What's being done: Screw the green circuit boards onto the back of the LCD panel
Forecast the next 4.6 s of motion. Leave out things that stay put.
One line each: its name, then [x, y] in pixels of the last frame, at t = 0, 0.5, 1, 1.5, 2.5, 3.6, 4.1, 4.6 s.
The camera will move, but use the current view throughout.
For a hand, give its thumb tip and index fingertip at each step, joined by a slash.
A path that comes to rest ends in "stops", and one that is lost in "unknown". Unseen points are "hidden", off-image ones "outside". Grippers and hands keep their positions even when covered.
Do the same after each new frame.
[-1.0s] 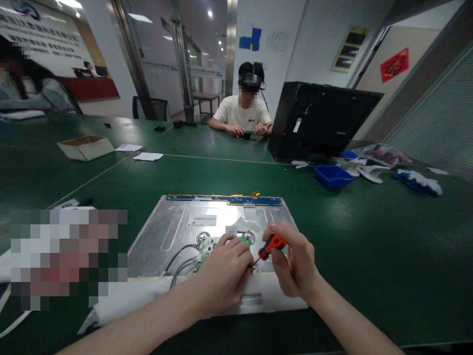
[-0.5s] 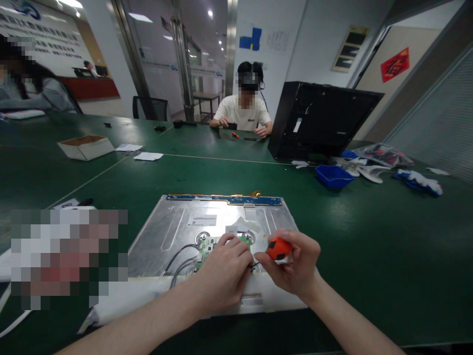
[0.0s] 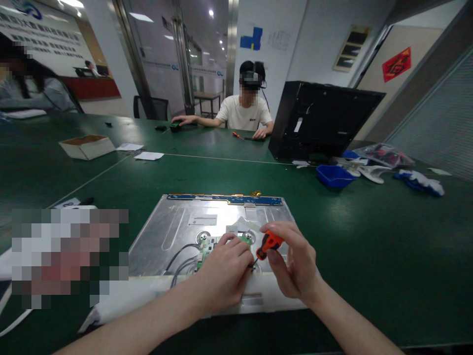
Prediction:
orange and black screwdriver: [267, 246] [265, 244] [267, 247] [272, 252] [264, 247] [276, 250] [265, 246] [273, 253]
right hand: [272, 255]/[271, 231] [268, 247]/[264, 228] [261, 251]/[264, 231] [258, 256]/[269, 237] [272, 254]/[266, 230] [266, 252]/[286, 237] [274, 251]/[268, 230] [268, 258]/[280, 240]

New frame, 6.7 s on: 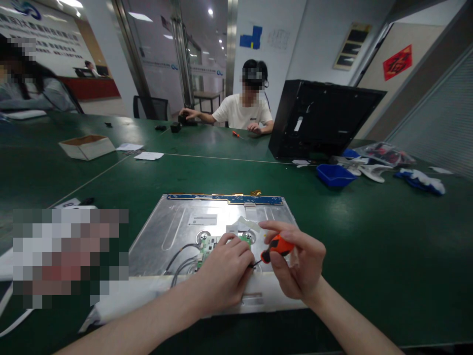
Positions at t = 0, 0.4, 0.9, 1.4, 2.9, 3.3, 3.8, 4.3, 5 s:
orange and black screwdriver: [274, 248] [275, 249] [269, 247] [266, 246] [266, 240] [269, 243] [264, 249] [268, 242] [268, 239]
right hand: [270, 258]/[282, 237] [264, 257]/[280, 236] [274, 258]/[277, 233] [272, 251]/[270, 231] [271, 249]/[276, 227] [267, 248]/[259, 235] [265, 252]/[270, 255] [270, 246]/[263, 240] [260, 245]/[266, 241]

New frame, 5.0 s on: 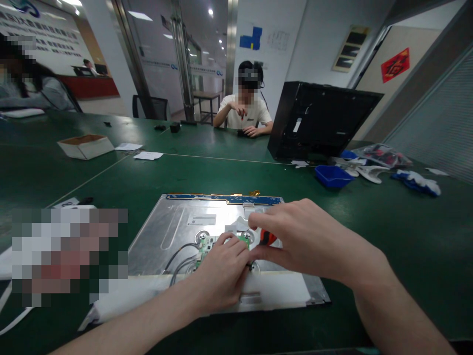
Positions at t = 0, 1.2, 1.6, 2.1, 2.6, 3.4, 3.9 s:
right hand: [257, 245]/[264, 241] [260, 249]/[265, 249] [261, 249]/[266, 248] [264, 245]/[266, 246] [265, 249]/[265, 247] stops

